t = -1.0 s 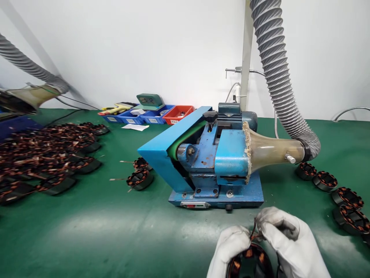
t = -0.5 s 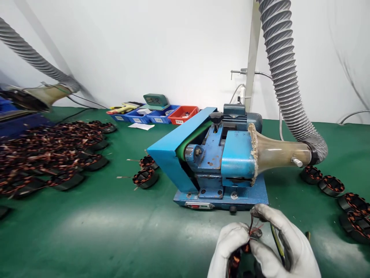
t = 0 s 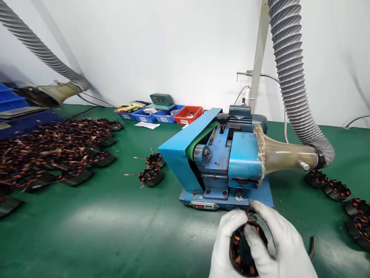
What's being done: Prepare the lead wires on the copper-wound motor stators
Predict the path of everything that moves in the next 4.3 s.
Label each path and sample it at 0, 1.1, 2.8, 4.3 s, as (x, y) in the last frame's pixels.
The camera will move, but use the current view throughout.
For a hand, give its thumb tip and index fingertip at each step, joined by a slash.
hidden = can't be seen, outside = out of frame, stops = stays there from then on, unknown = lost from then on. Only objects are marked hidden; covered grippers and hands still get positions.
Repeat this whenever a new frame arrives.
copper-wound motor stator: (249, 249) (241, 202) outside (240, 201)
left hand: (248, 231)/(241, 218) (257, 203)/(240, 189) (244, 256)/(254, 243) (256, 205)/(240, 192)
right hand: (251, 229)/(250, 208) (250, 191)/(240, 194) (254, 271)/(239, 233) (245, 195)/(237, 192)

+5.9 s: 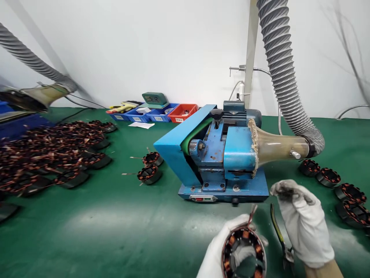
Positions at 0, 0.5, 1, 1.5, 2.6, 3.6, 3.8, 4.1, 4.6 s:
copper-wound motor stator: (244, 255) (239, 238) (252, 248) (239, 203) (240, 193) (247, 232) (249, 245) (243, 234) (239, 195)
left hand: (241, 231)/(253, 227) (234, 227)/(250, 213) (271, 261)/(253, 220) (252, 207)/(237, 185) (260, 196)/(240, 178) unknown
right hand: (292, 195)/(286, 191) (257, 267)/(256, 242) (251, 212)/(253, 207) (237, 192)/(234, 185) (242, 180)/(237, 179) (282, 201)/(274, 192) (248, 212)/(250, 206) (263, 192)/(260, 187) (239, 181)/(236, 179)

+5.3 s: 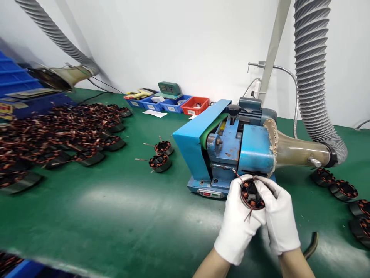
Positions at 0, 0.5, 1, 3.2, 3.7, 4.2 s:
copper-wound motor stator: (253, 194) (258, 236) (247, 245) (204, 226) (163, 171) (163, 171)
copper-wound motor stator: (323, 178) (323, 178) (323, 178) (323, 178) (323, 178) (308, 220)
left hand: (263, 199)/(251, 181) (271, 238)/(259, 209) (257, 244)/(243, 211) (189, 223)/(211, 212) unknown
right hand: (256, 183)/(250, 180) (264, 222)/(259, 211) (306, 207)/(292, 202) unknown

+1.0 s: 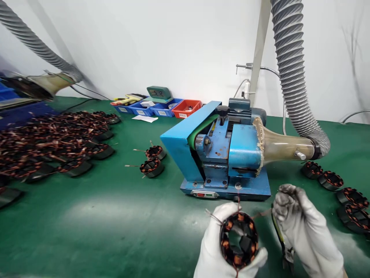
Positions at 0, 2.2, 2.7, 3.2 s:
copper-wound motor stator: (239, 240) (198, 227) (154, 176) (154, 176)
copper-wound motor stator: (312, 170) (312, 170) (312, 170) (299, 213)
left hand: (245, 236)/(234, 208) (181, 224)/(204, 212) unknown

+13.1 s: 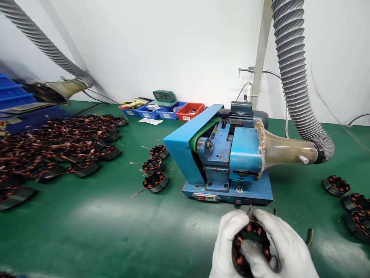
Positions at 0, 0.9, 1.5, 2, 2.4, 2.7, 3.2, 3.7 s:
copper-wound motor stator: (253, 249) (245, 218) (243, 191) (249, 223) (256, 265) (264, 271) (251, 273) (243, 211)
left hand: (254, 235)/(247, 222) (255, 209)/(239, 195) (257, 190)/(243, 178) unknown
right hand: (250, 237)/(253, 211) (252, 201)/(242, 194) (251, 181)/(242, 182) unknown

